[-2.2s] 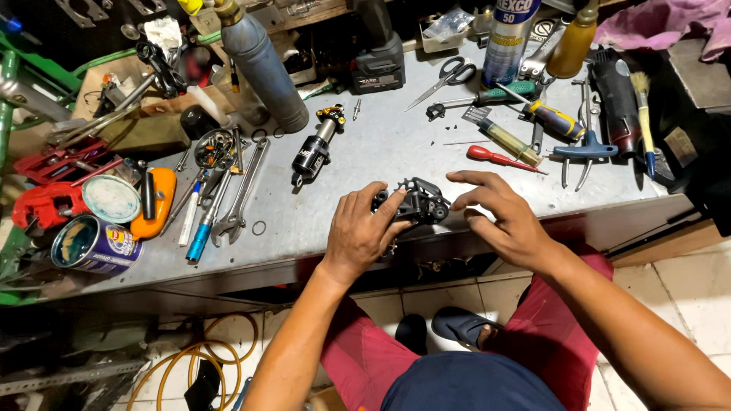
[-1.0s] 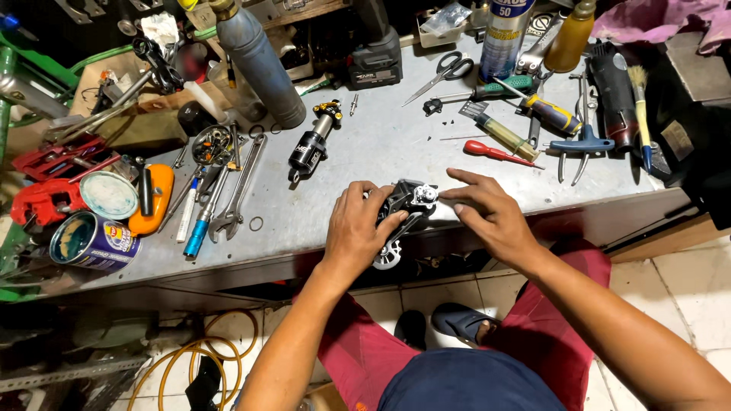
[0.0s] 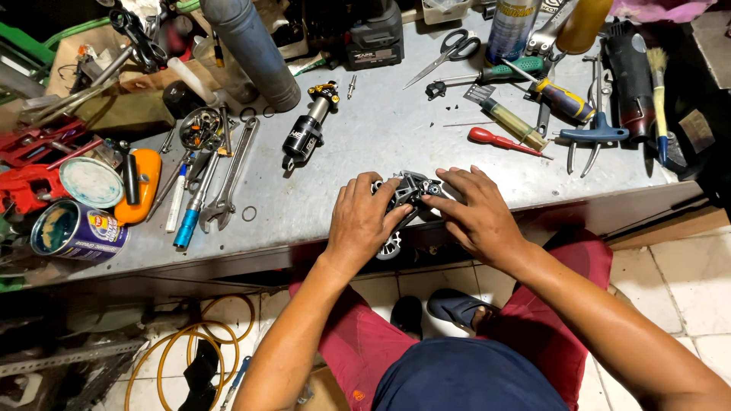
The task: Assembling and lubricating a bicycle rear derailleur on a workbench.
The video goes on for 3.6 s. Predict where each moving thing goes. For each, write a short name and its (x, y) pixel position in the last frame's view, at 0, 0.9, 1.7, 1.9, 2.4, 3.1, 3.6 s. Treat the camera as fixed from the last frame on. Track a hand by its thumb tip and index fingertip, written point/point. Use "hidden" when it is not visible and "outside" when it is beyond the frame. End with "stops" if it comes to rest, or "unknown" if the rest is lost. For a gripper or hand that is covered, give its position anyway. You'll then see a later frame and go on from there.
black bicycle rear derailleur: (408, 196) (409, 199) (409, 188) (409, 188) (383, 168) stops
left hand: (410, 207)/(395, 182) (407, 208)/(396, 181) (396, 190)/(406, 168) (396, 191)/(407, 168) (396, 191)/(409, 167) (411, 197)/(408, 169) (408, 195)/(406, 166)
right hand: (441, 213)/(425, 198) (455, 214)/(443, 197) (452, 203)/(436, 193) (449, 204)/(430, 193) (448, 206)/(431, 193) (449, 207)/(432, 195) (463, 208)/(450, 193)

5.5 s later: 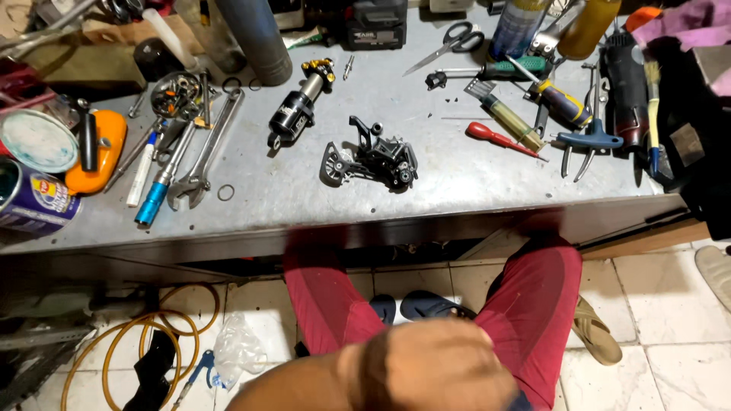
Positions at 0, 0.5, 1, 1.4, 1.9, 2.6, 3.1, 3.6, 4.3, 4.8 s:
small black plastic cover cap: (436, 80) (436, 80) (436, 80) (441, 77) (431, 75) (444, 231) (427, 235) (415, 205) (413, 175) (405, 177)

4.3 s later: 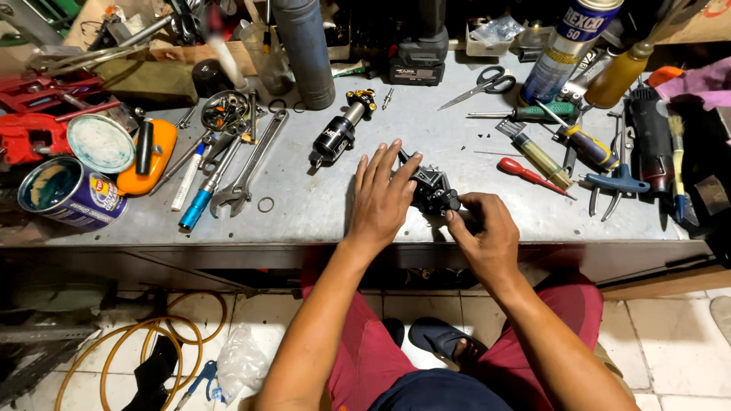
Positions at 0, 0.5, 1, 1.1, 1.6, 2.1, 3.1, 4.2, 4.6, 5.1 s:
small black plastic cover cap: (449, 202) (440, 203) stops
left hand: (413, 180)/(418, 154) (420, 190)/(424, 166) (420, 190)/(424, 165) (420, 190)/(424, 166) (419, 191)/(423, 165) (424, 193)/(422, 164) (445, 207)/(423, 163) (431, 192)/(417, 159) (422, 191)/(398, 155) (437, 198)/(409, 152)
right hand: (449, 212)/(464, 201) (440, 213)/(457, 205) (438, 210)/(453, 202) (439, 210)/(453, 203) (445, 219)/(444, 195) (463, 209)/(464, 191) (463, 207)/(465, 191) (470, 206)/(466, 196) (451, 218)/(445, 200) (439, 210)/(445, 192)

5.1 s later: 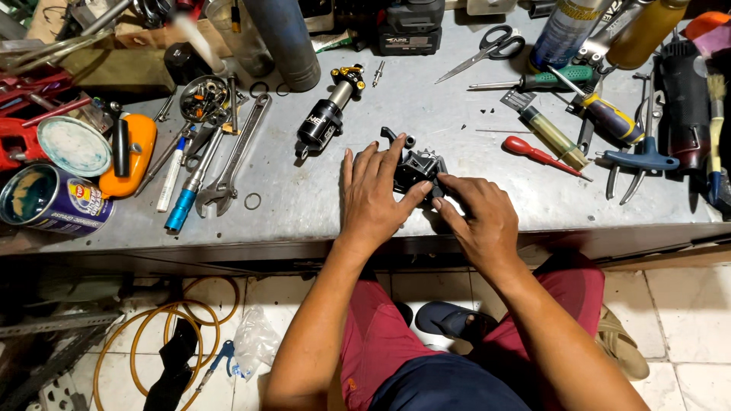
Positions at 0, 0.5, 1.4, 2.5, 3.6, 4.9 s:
left hand: (432, 185)/(400, 135) (439, 184)/(403, 135) (438, 181)/(407, 129) (439, 201)/(408, 142) (438, 188)/(416, 129) (441, 190)/(407, 137)
right hand: (434, 199)/(441, 178) (434, 201)/(444, 178) (439, 201)/(450, 184) (442, 200)/(456, 164) (439, 199)/(450, 167) (451, 186)/(450, 178)

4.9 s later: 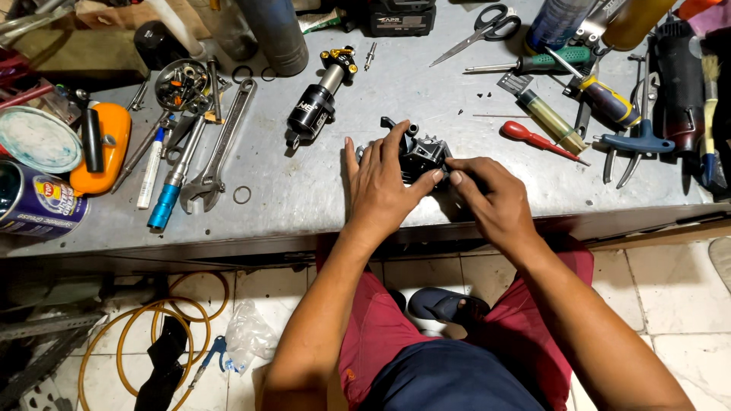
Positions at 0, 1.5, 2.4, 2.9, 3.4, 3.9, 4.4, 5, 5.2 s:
black bicycle rear derailleur: (418, 159) (419, 153) (427, 160) (432, 160) (419, 151) (420, 156) (442, 142) (436, 168) (435, 171)
left hand: (442, 177)/(405, 123) (442, 172)/(408, 114) (439, 186)/(407, 124) (442, 188)/(406, 123) (432, 164)/(390, 114) (442, 177)/(396, 122) (411, 181)/(376, 141) (440, 197)/(438, 139) (434, 198)/(435, 131)
right hand: (452, 173)/(451, 164) (448, 162)/(446, 150) (443, 179)/(455, 142) (445, 176)/(456, 139) (459, 151)/(439, 138) (448, 162)/(445, 139) (483, 137)/(465, 138) (451, 178)/(453, 135) (443, 190)/(448, 143)

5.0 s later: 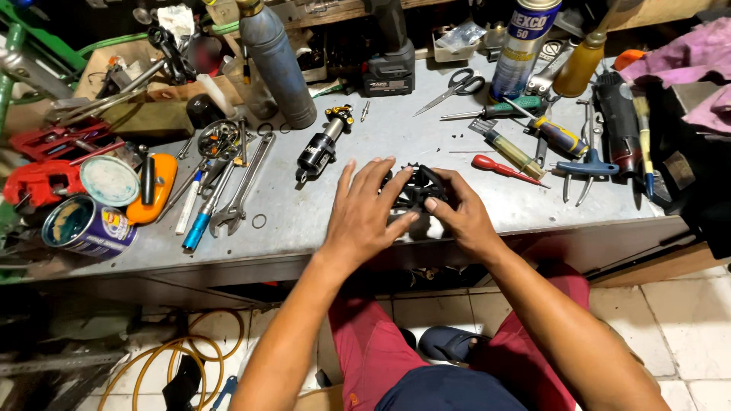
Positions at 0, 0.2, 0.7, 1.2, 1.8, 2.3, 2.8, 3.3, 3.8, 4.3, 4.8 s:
black bicycle rear derailleur: (413, 192) (412, 194) (410, 202) (411, 192) (389, 213) (396, 208) (400, 210) (416, 214) (417, 212) (422, 222) (411, 209)
left hand: (418, 215)/(411, 167) (413, 217)/(409, 162) (412, 218)/(403, 170) (418, 208)/(400, 189) (378, 201)/(370, 207) (415, 213)/(381, 207) (419, 205)/(381, 197) (438, 234)/(399, 218) (438, 225)/(400, 215) (440, 229)/(404, 217) (428, 219)/(394, 202)
right hand: (426, 199)/(428, 167) (420, 209)/(423, 173) (416, 219)/(416, 178) (422, 206)/(419, 175) (396, 234)/(392, 212) (367, 251)/(362, 250) (380, 259)/(378, 269) (373, 265)/(367, 263) (362, 257)/(365, 260) (391, 276)/(388, 279) (392, 259)/(392, 255)

